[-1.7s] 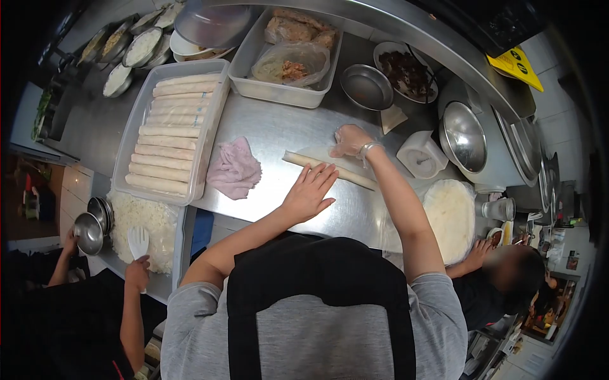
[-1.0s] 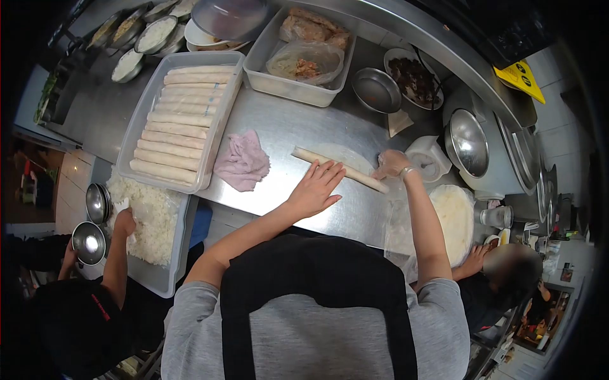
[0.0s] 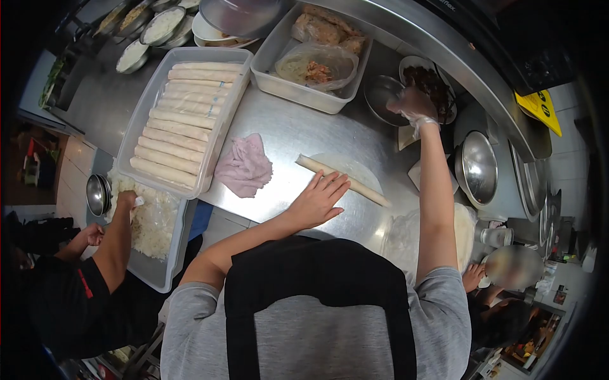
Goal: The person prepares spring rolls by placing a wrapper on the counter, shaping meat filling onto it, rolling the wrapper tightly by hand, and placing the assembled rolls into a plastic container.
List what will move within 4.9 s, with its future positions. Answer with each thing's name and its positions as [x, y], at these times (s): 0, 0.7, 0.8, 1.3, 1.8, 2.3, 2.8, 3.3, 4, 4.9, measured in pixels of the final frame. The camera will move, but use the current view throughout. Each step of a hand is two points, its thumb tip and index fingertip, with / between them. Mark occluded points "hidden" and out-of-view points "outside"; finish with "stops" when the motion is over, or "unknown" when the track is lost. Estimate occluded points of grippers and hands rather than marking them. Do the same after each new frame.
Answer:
long spring roll: [343, 181] [341, 180] [341, 181] [346, 182] [346, 181] [347, 182] [346, 182] [346, 182] [351, 173] [338, 192]
right hand: [387, 106]/[396, 103] [320, 158]/[332, 144] [332, 163]/[343, 148] [377, 185]/[391, 183] [335, 159]/[349, 145] [370, 174]/[385, 170] [373, 184]/[389, 175] [375, 189]/[392, 183] [369, 181]/[370, 178] [352, 197]/[355, 191]

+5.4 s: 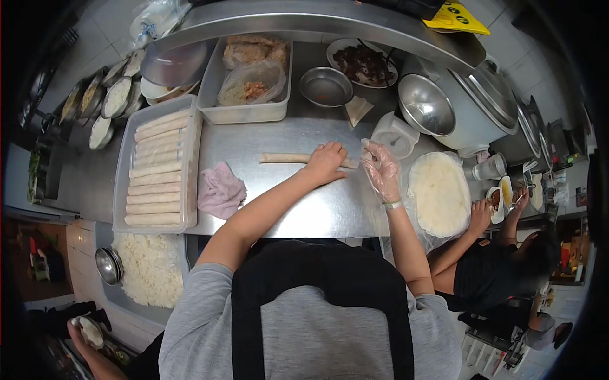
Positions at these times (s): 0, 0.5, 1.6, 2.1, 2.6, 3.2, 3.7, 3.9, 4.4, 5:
long spring roll: [309, 160] [310, 142] [319, 146] [328, 155] [322, 143] [321, 148] [323, 148] [306, 137] [319, 162] [316, 152]
left hand: [344, 169]/[342, 154] [333, 134]/[331, 127] [348, 142]/[351, 137] [346, 124]/[357, 108] [350, 142]/[350, 134] [349, 149]/[348, 148] [350, 145]/[351, 145] [280, 95]/[304, 87] [307, 177]/[322, 169] [335, 147]/[333, 140]
right hand: [363, 154]/[366, 140] [331, 167]/[327, 149] [324, 146]/[325, 126] [335, 159]/[318, 169] [337, 158]/[334, 134] [339, 158]/[332, 135] [336, 159]/[322, 129] [356, 135]/[321, 130] [345, 130]/[336, 128] [330, 174]/[321, 157]

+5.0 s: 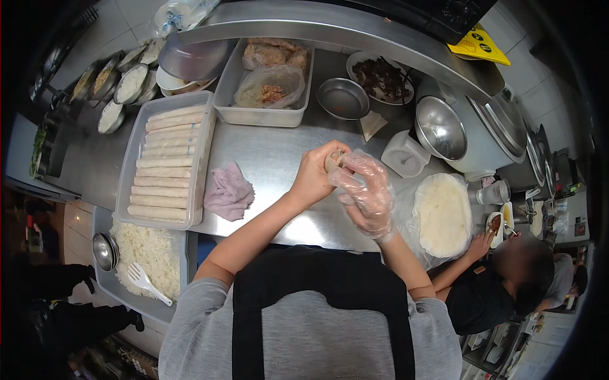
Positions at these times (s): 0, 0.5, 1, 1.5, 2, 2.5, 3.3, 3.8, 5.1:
long spring roll: [332, 166] [333, 163] [335, 164] [339, 155] [335, 153] [335, 162] [330, 165] [323, 160] [164, 180]
left hand: [351, 163]/[350, 156] [350, 159]/[350, 152] [353, 166]/[345, 166] [349, 149]/[351, 102] [359, 160]/[340, 160] [355, 163]/[356, 154] [356, 173]/[343, 169] [346, 165]/[339, 162] [163, 203]/[168, 187]
right hand: [343, 190]/[338, 172] [327, 172]/[330, 150] [341, 176]/[336, 154] [331, 169]/[324, 161] [367, 165]/[366, 147] [327, 173]/[331, 152] [355, 176]/[346, 151] [365, 174]/[336, 145] [182, 152]/[173, 148]

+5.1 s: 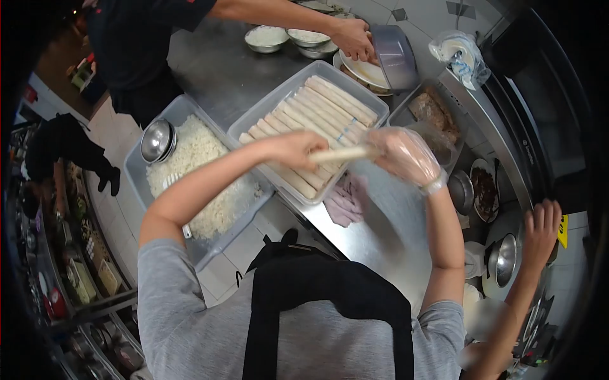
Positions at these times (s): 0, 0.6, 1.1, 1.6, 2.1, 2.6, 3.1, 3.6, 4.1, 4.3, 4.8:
long spring roll: [335, 155] [324, 117] [328, 121] [315, 132] [283, 153] [282, 156] [283, 159] [280, 156] [284, 161] stops
left hand: [313, 170]/[324, 160] [306, 107]/[310, 106] [304, 108]/[313, 107] [292, 111]/[298, 111] [259, 140]/[262, 140] [258, 139]/[267, 138] [259, 137]/[266, 136] [258, 138]/[270, 134] [265, 131]/[271, 128] [267, 126]/[271, 126] [272, 122]/[280, 119]
right hand: [378, 153]/[375, 143] [339, 128]/[340, 126] [344, 131]/[346, 127] [332, 144]/[334, 142] [297, 162]/[296, 158] [297, 161]/[300, 156] [298, 158]/[301, 148] [290, 165]/[294, 153] [294, 160]/[299, 148] [300, 159]/[305, 151] [308, 152]/[315, 143]

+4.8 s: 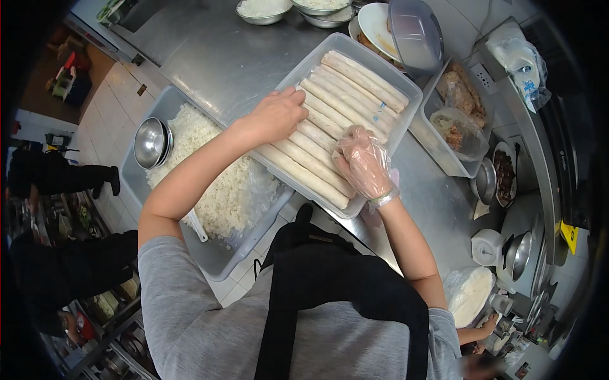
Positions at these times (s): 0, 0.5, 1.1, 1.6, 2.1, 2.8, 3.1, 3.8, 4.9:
left hand: [291, 118]/[299, 112] [306, 104]/[306, 98] [316, 91]/[320, 85] [318, 93]/[321, 89] [289, 112]/[295, 110] [291, 119]/[298, 112] [328, 103]/[333, 93] [400, 171]/[415, 150] [454, 292]/[464, 288]
right hand: [339, 154]/[346, 144] [354, 134]/[362, 123] [362, 120]/[367, 119] [361, 122]/[360, 116] [354, 120]/[349, 108] [335, 106]/[332, 96] [384, 117]/[380, 105] [465, 290]/[478, 289] [465, 295]/[470, 293]

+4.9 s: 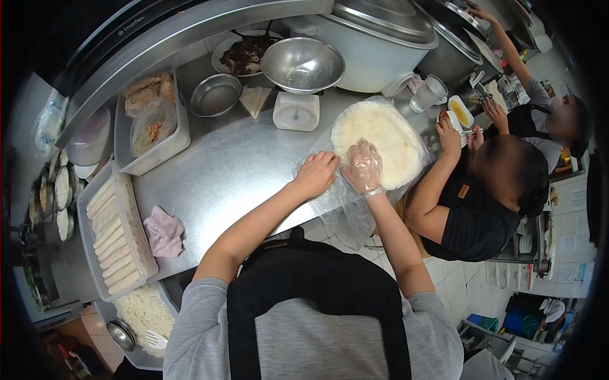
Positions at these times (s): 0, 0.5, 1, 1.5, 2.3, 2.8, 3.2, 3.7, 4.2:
thin round spring roll wrapper: [379, 142] [379, 142] [379, 142] [383, 141] [407, 129] [415, 138] [360, 143] [429, 109] [477, 97]
thin round spring roll wrapper: hidden hidden hidden hidden hidden [399, 145] [343, 147] [360, 139] [371, 140]
left hand: [333, 176]/[339, 159] [332, 174]/[340, 150] [335, 140]/[335, 132] [346, 132]/[342, 129] [356, 153]/[363, 146] [370, 142]/[371, 126] [345, 147]/[344, 134] [337, 148]/[340, 140] [352, 149]/[341, 135]
right hand: [351, 160]/[354, 151] [348, 154]/[350, 142] [354, 149]/[355, 144] [356, 132]/[356, 136] [423, 108]/[419, 108] [442, 100]/[439, 96] [356, 127]/[354, 123] [471, 89]/[464, 86] [513, 67]/[506, 57]

